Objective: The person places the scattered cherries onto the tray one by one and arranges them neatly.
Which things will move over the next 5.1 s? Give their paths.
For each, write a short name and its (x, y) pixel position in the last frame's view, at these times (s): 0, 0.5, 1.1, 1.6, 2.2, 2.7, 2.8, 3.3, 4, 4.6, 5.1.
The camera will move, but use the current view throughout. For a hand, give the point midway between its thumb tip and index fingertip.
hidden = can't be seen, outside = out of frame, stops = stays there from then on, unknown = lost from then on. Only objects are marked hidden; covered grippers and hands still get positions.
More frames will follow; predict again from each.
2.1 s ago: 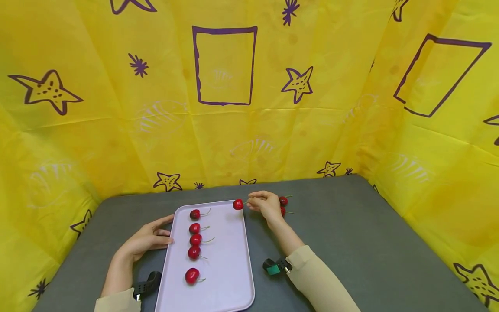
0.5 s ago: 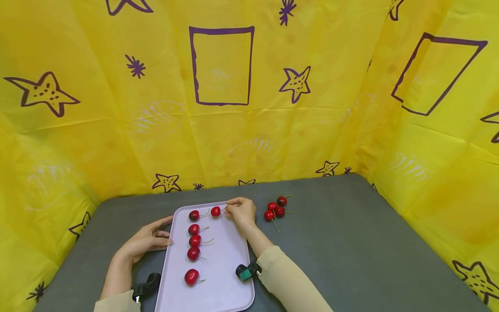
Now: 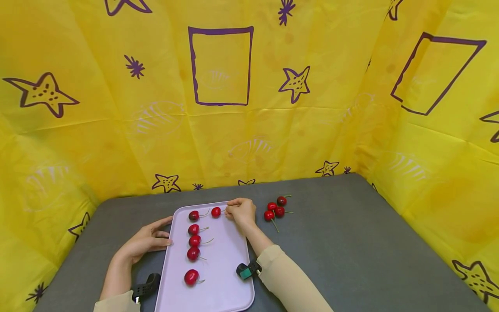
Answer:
right hand: (222, 208) (225, 206) (230, 204) (239, 194) (265, 185) (281, 190) (284, 191) (288, 199) (289, 209) (289, 212) (289, 215)

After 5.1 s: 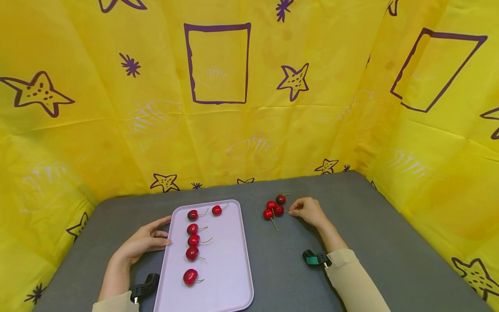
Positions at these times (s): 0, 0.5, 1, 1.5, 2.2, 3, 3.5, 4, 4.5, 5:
red cherry: (278, 211) (278, 212) (279, 210) (278, 208) (268, 205) (247, 207) (230, 215) (220, 218) stops
right hand: (288, 213) (288, 213) (290, 210) (289, 209) (279, 206) (257, 206) (240, 213) (231, 215) (228, 218) (228, 218)

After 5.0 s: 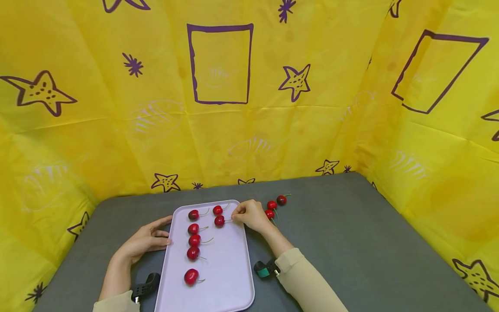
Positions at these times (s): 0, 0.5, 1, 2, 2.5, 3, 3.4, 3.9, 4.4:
right hand: (229, 219) (229, 218) (234, 215) (263, 200) (288, 192) (294, 192) (288, 195) stops

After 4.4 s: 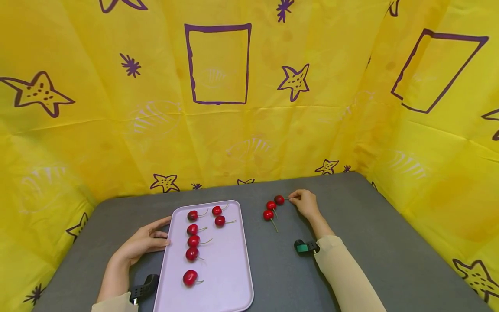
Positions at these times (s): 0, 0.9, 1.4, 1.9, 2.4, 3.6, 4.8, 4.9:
dark red cherry: (279, 200) (280, 198) (278, 196) (271, 193) (259, 198) (228, 218) (219, 235) (219, 235)
right hand: (287, 199) (289, 197) (287, 196) (282, 194) (269, 199) (239, 217) (229, 230) (230, 230)

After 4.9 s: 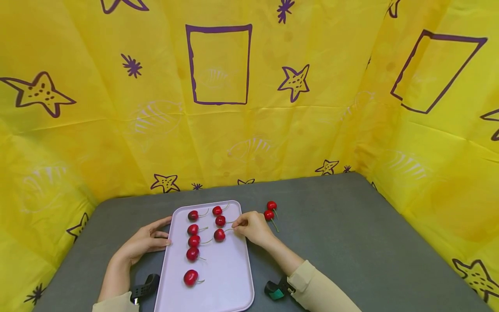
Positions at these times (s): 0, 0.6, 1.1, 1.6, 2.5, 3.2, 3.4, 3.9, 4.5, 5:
right hand: (230, 230) (235, 228) (243, 222) (257, 211) (276, 211) (274, 215) (274, 215) (274, 216) (275, 215) (273, 211)

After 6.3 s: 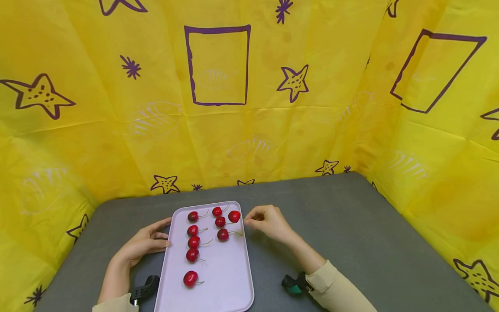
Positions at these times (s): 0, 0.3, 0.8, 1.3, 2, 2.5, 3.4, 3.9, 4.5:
red cherry: (234, 217) (226, 225) (220, 240) (221, 247) stops
right hand: (242, 224) (233, 233) (229, 244) (231, 250) (230, 251) (233, 245) (263, 216) (270, 217) (272, 224)

